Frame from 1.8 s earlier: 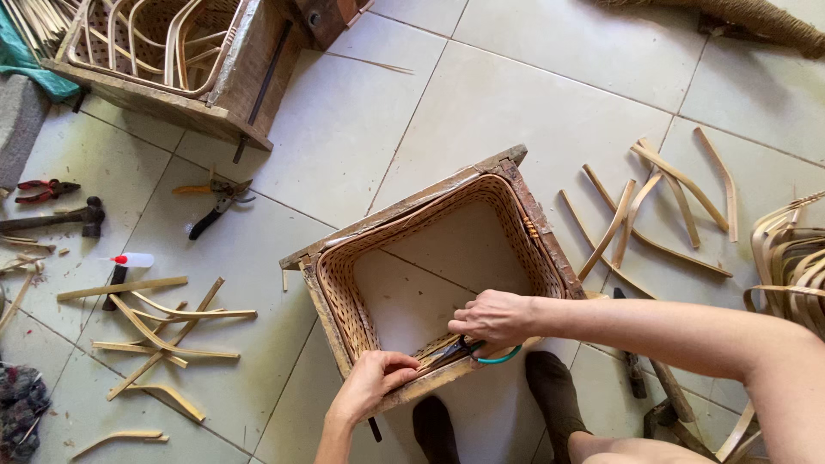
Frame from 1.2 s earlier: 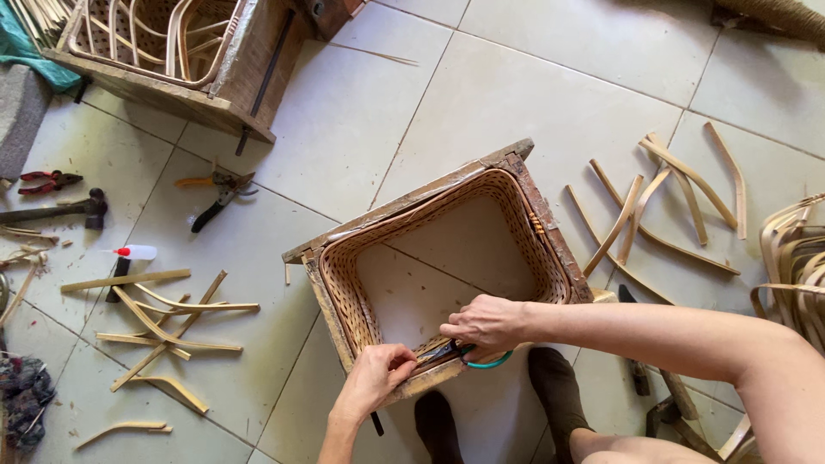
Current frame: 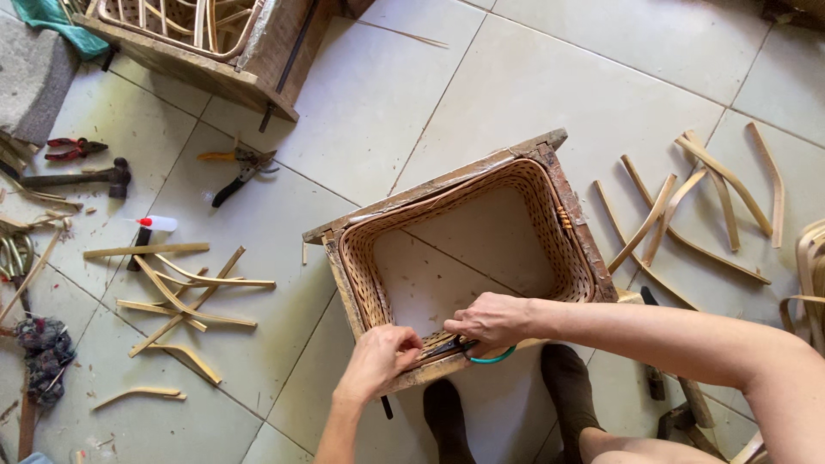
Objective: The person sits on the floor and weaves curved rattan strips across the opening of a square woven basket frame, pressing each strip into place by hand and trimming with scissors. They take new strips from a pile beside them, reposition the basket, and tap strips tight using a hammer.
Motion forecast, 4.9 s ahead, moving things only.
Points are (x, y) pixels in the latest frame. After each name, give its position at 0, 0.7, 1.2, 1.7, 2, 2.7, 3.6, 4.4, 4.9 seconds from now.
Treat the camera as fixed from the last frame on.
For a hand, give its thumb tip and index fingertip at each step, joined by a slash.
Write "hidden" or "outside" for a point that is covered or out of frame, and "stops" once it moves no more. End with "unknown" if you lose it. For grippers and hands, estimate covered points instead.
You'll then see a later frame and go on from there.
green-handled scissors: (467, 347) (535, 248) (623, 212) (633, 211) stops
wooden-handled knife: (690, 389) (690, 389) (690, 389) (690, 389) (690, 389) (690, 389) (690, 389) (690, 389) (664, 335)
left hand: (416, 352)/(414, 346) (437, 372)/(438, 354) (433, 209)/(430, 180) (430, 202)/(427, 193) (429, 206)/(426, 201) (430, 200)/(422, 184) (483, 346)/(478, 327) (493, 341)/(494, 328) (499, 344)/(497, 331)
right hand: (472, 366)/(462, 330) (521, 237)/(521, 222) (621, 209)/(630, 198) (527, 172)/(530, 156) (531, 174)/(529, 157) (532, 177)/(528, 161) (497, 340)/(497, 331) (626, 246)/(625, 240) (656, 329)/(667, 318)

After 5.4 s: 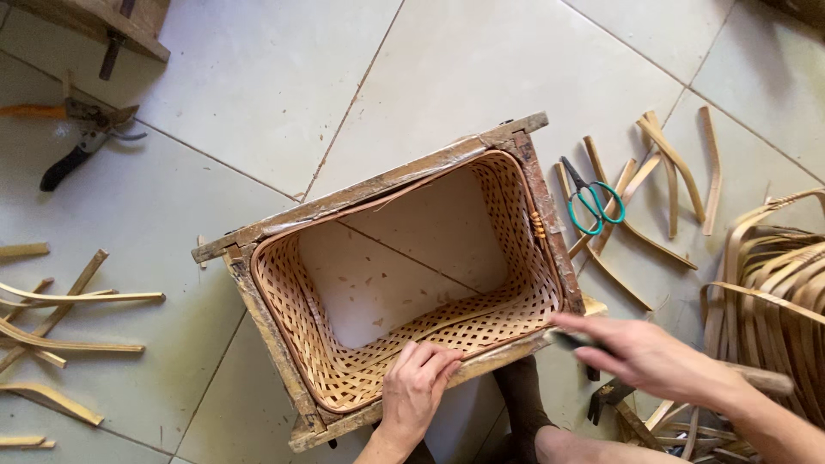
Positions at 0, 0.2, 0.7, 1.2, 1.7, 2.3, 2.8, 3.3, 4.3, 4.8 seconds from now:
wooden-handled knife: (664, 361) (690, 364) (710, 400) (735, 393) (717, 417) (537, 463) outside (479, 444) (443, 444) (409, 408)
left hand: (459, 364)/(456, 356) (457, 362)/(455, 355) (456, 363)/(454, 353) (455, 362)/(455, 354) (460, 364)/(458, 353) (377, 420)/(370, 388) (370, 415)/(371, 385) (351, 422)/(350, 394) (350, 422)/(350, 395) (352, 414)/(352, 391)
right hand: (583, 350)/(558, 311) (568, 346)/(535, 315) (568, 350)/(538, 309) (565, 342)/(539, 311) (567, 354)/(546, 316) (439, 394)/(415, 366) (446, 388)/(418, 359) (391, 406)/(369, 385) (380, 413)/(360, 387) (371, 396)/(365, 378)

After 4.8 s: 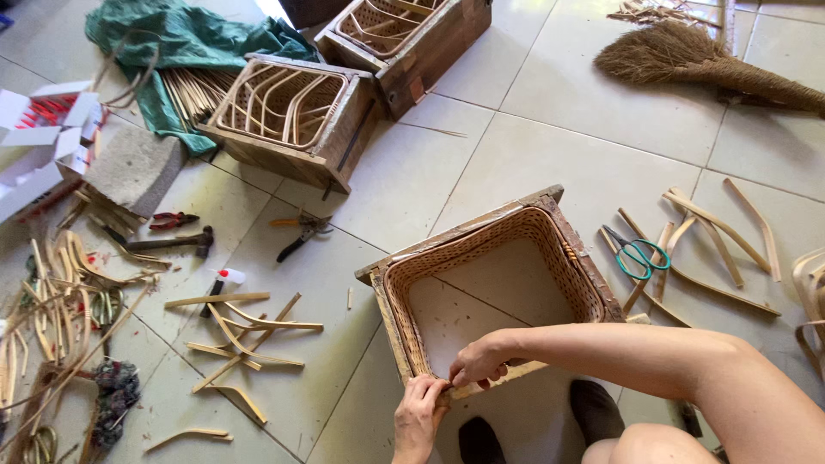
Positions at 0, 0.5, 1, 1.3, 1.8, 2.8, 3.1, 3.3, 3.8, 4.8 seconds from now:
wooden-handled knife: (483, 374) (488, 389) (493, 391) (660, 367) (661, 413) stops
rectangular rattan hoop: hidden hidden hidden hidden outside outside outside outside outside (500, 278)
left hand: (444, 410)/(444, 382) (445, 410)/(442, 381) (443, 409)/(442, 381) (496, 395)/(494, 353) (510, 365)/(511, 337) (502, 369)/(496, 340) (495, 377)/(494, 348) (500, 385)/(496, 346) (491, 348)/(493, 334) (442, 384)/(440, 371)
right hand: (458, 387)/(454, 385) (459, 401)/(455, 384) (462, 406)/(453, 385) (624, 312)/(621, 284) (793, 387)/(787, 359) outside outside outside outside (502, 375)/(472, 365)

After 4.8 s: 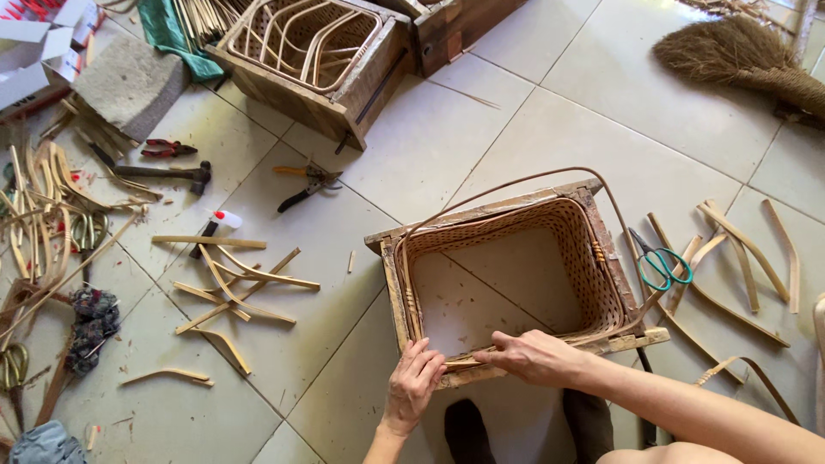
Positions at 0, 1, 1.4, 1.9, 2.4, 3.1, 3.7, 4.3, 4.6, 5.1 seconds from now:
rectangular rattan hoop: (522, 268) (506, 272) (501, 273) (494, 273) (494, 278) (497, 284) (504, 295) (501, 294) stops
left hand: (442, 366)/(441, 354) (457, 390)/(439, 362) (455, 390)/(438, 366) (452, 392)/(435, 367) (453, 391)/(437, 366) (456, 385)/(442, 367) (458, 393)/(441, 374) (462, 392)/(439, 376) (462, 400)/(442, 377) (417, 333)/(410, 340)
right hand: (505, 367)/(475, 352) (499, 367)/(476, 361) (585, 212)/(593, 211) (577, 212)/(578, 213) (610, 290)/(578, 271) (621, 340)/(601, 327) (606, 337)/(605, 335) (602, 373)/(598, 332) (569, 266)/(548, 241) (488, 239)/(483, 233)

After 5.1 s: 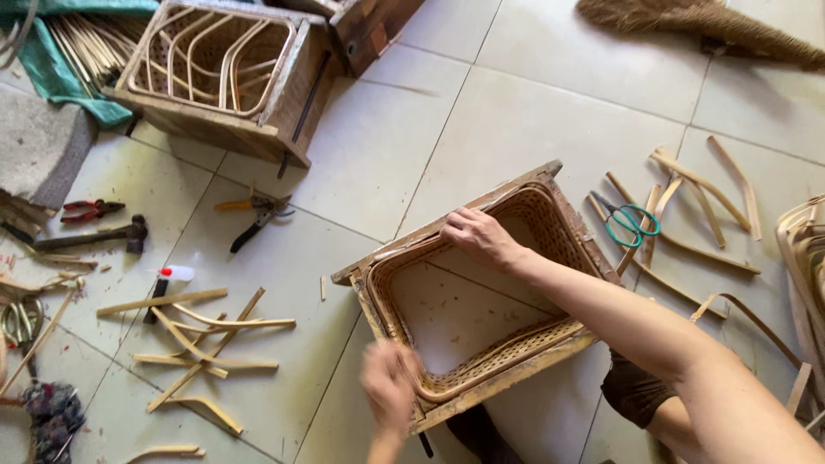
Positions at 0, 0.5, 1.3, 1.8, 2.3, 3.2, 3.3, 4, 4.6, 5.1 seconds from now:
rectangular rattan hoop: (477, 294) (482, 293) (484, 292) (477, 295) (471, 290) (468, 297) (467, 295) (464, 288) (484, 275) (482, 292)
left hand: (405, 352)/(400, 361) (382, 305)/(366, 308) (396, 329)/(375, 336) (442, 255)/(444, 228) (450, 249)/(459, 231) (470, 259)/(468, 253) (467, 258)/(467, 254) (465, 241)/(461, 240) (467, 241)/(464, 219) (490, 234)/(451, 208)
right hand: (457, 237)/(450, 232) (462, 256)/(460, 252) (456, 250)/(454, 247) (455, 255)/(451, 240) (558, 247)/(573, 214) (559, 227)/(562, 225) (561, 226)/(564, 224) (592, 268)/(599, 268) (584, 332)/(581, 321) (499, 375)/(508, 362)

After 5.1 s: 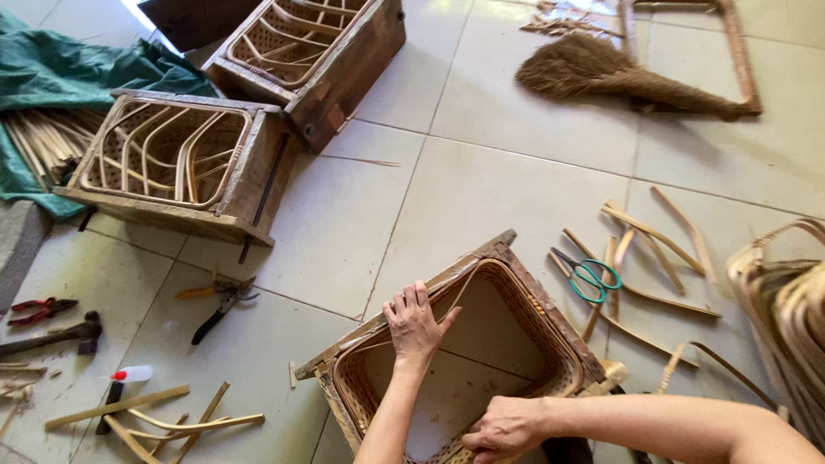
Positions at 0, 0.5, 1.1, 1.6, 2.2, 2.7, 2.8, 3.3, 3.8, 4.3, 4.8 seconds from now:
woven basket in wooden mould frame: (455, 367) (455, 367) (455, 367) (455, 367) (455, 367) (455, 367) (455, 367) (455, 367) (404, 346) (468, 440) outside
rectangular rattan hoop: (455, 367) (455, 366) (449, 368) (443, 376) (469, 363) (463, 367) (452, 369) (391, 345) (398, 341) (466, 434) outside
curved bamboo strip: (638, 293) (638, 293) (638, 293) (638, 293) (638, 293) (638, 293) (638, 293) (635, 298) (682, 296) (604, 334) (480, 394)
left hand: (458, 306)/(416, 282) (452, 301)/(418, 286) (456, 327)/(435, 297) (505, 425)/(507, 408) outside/(516, 420) (509, 441)/(510, 425) (508, 459)/(505, 423) (401, 449)/(414, 366) (514, 428)/(487, 403) outside/(548, 422) (562, 415)/(553, 395)
right hand: (481, 463)/(488, 445) (464, 448)/(470, 429) (506, 424)/(503, 408) (585, 374)/(580, 370) (351, 434)/(371, 419) (356, 433)/(365, 418) (359, 427)/(365, 414) (691, 311)/(682, 290) (736, 316)/(739, 308) (622, 279)/(604, 262) (406, 372)/(417, 356)

